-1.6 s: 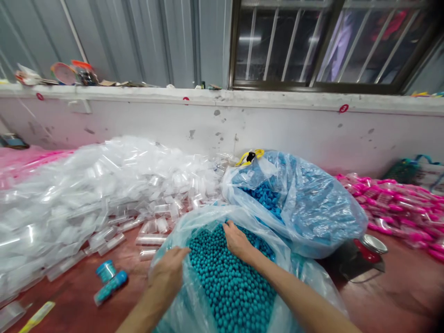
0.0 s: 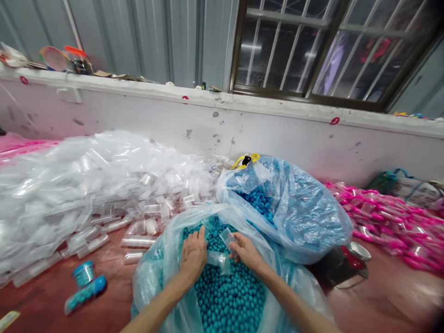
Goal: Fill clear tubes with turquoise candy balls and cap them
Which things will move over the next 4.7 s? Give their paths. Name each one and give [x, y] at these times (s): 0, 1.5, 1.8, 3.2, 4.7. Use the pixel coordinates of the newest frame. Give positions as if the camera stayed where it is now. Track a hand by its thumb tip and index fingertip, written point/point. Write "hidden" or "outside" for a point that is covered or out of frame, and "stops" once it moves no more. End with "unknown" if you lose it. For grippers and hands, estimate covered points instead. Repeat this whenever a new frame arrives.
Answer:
clear plastic tube: [216, 260] hidden hidden [218, 288] [217, 291]
clear plastic tube: [228, 240] [219, 254] stops
blue domed cap: hidden [245, 255] [245, 255] [237, 265] [235, 287]
left hand: [206, 241]/[206, 229] [233, 300]/[237, 288] unknown
right hand: [229, 243]/[226, 241] [255, 276]/[246, 270] [244, 277]/[237, 271] [242, 272]/[233, 265] [243, 289]/[235, 289]

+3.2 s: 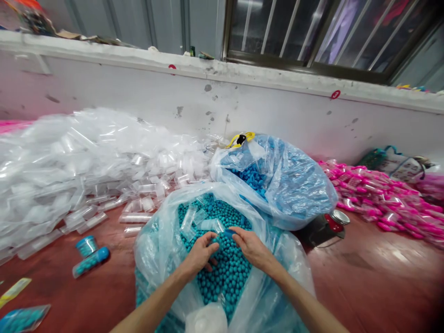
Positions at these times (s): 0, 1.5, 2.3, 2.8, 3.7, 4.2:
clear plastic tube: [210, 252] [209, 253] [214, 258] [215, 258] [211, 261] [95, 274]
blue domed cap: [228, 233] [225, 250] [218, 245] [219, 245] [211, 249] [79, 285]
left hand: [221, 244]/[219, 241] [217, 245]/[217, 246] [222, 247]/[220, 239] [221, 248]/[219, 240] [215, 253]/[217, 248] [162, 236]/[166, 225]
right hand: [232, 238]/[225, 234] [233, 252]/[226, 252] [227, 251]/[225, 261] [228, 242]/[224, 227] [205, 288]/[210, 241] [215, 234]/[216, 220]

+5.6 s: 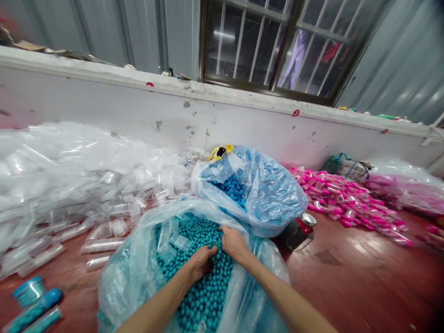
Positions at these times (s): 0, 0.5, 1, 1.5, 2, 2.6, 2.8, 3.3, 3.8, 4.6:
clear plastic tube: hidden [198, 263] [194, 265] [197, 271] [196, 276] [196, 278] [197, 279] [195, 280] [195, 284] [196, 289]
blue domed cap: hidden hidden [208, 249] [210, 255] [203, 261] [200, 262] [202, 263] [200, 263] [199, 270] [199, 273]
left hand: [223, 246]/[221, 253] [208, 261]/[205, 262] [206, 266]/[202, 268] [205, 267]/[204, 265] [205, 269]/[206, 259] [206, 265]/[205, 257] [207, 267]/[205, 256] [206, 267]/[204, 256] [206, 271]/[205, 262] [202, 273]/[202, 266]
right hand: [226, 236]/[220, 233] [216, 244]/[219, 234] [218, 255]/[210, 254] [215, 261]/[207, 250] [211, 268]/[201, 256] [212, 271]/[199, 261] [213, 272]/[201, 260] [212, 276]/[200, 264] [211, 278]/[199, 271] [211, 284]/[202, 283]

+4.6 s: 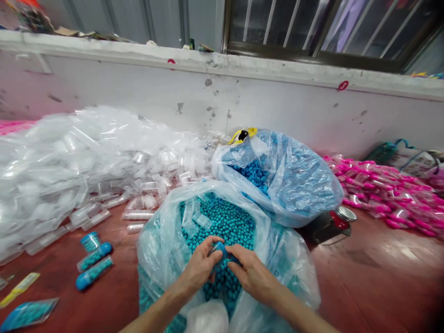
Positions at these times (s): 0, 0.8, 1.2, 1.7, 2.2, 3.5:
clear plastic tube: [217, 263] [219, 261] [210, 261] [108, 233] stops
blue domed cap: [220, 250] [219, 243] [208, 247] [99, 233] stops
left hand: [224, 250]/[223, 244] [224, 248]/[224, 238] [210, 249]/[212, 243] [178, 236]/[183, 223] [204, 242]/[210, 238] [193, 243]/[210, 236]
right hand: [232, 261]/[223, 258] [212, 274]/[217, 236] [206, 283]/[211, 241] [205, 229]/[202, 220] [215, 241]/[208, 246] [232, 258]/[230, 262]

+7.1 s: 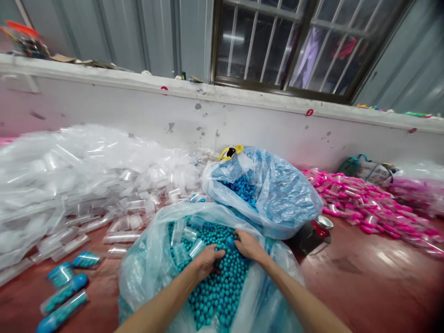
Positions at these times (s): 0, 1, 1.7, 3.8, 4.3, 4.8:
clear plastic tube: hidden [200, 260] [194, 271] [204, 273] [208, 277] [140, 268]
blue domed cap: [230, 242] [222, 250] [217, 248] [207, 261] [208, 260] [150, 259]
right hand: [237, 240]/[233, 235] [229, 248]/[224, 247] [222, 253]/[218, 249] [215, 259]/[210, 242] [198, 296]/[205, 250] [206, 291]/[200, 271]

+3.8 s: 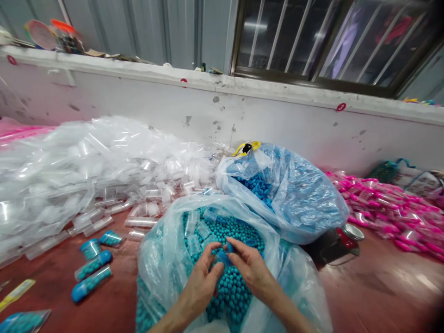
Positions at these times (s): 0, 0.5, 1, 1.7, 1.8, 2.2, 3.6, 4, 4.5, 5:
clear plastic tube: [218, 267] [222, 272] [157, 254] [121, 255] stops
clear plastic tube: hidden [211, 243] [211, 243] hidden hidden hidden [216, 260] [218, 260] [220, 263] [221, 266]
blue domed cap: [222, 256] [222, 255] [167, 247] [127, 244] stops
left hand: [225, 260]/[222, 246] [227, 257]/[226, 248] [167, 252]/[167, 239] [211, 260]/[217, 254] [213, 266]/[217, 266] [231, 246]/[232, 246] [223, 249]/[220, 254] [224, 253]/[224, 251] [224, 255]/[223, 248] [224, 256]/[226, 246]
right hand: [230, 255]/[224, 237] [210, 289]/[219, 245] [218, 285]/[212, 264] [218, 261]/[217, 258] [226, 262]/[225, 260] [242, 245]/[244, 240] [236, 250]/[235, 252] [231, 249]/[225, 249] [233, 253]/[226, 250] [238, 263]/[225, 260]

